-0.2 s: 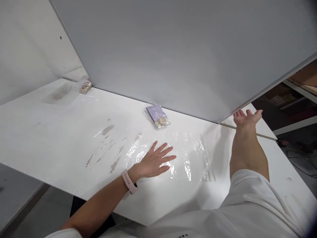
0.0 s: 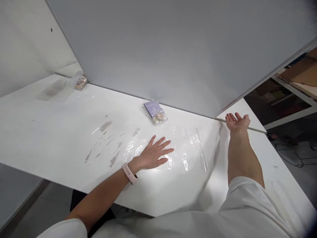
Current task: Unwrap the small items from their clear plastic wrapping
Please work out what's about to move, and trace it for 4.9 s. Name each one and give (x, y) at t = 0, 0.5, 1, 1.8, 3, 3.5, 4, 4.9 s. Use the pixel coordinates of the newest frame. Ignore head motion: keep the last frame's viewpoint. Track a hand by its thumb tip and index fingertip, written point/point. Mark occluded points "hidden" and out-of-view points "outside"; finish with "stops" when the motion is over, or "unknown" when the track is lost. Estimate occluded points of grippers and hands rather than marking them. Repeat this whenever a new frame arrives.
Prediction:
large clear plastic wrapping: (166, 149) (159, 152) (154, 187) (118, 148) (107, 139) (112, 141) (111, 140) (116, 158)
printed clear bag with small tan items: (68, 85) (68, 85) (68, 85) (68, 85) (63, 84) (51, 81) (30, 77) (186, 152)
left hand: (168, 159)/(175, 150) (167, 156)/(172, 139) (114, 147)/(114, 150) (107, 131)/(107, 120) (59, 85)/(54, 86) unknown
right hand: (245, 118)/(235, 114) (197, 158)/(194, 147) (230, 170)/(227, 151) (128, 143)/(129, 139) (88, 116)/(85, 118) (89, 117)/(84, 118) (88, 107)/(90, 109) (193, 149)/(201, 155)

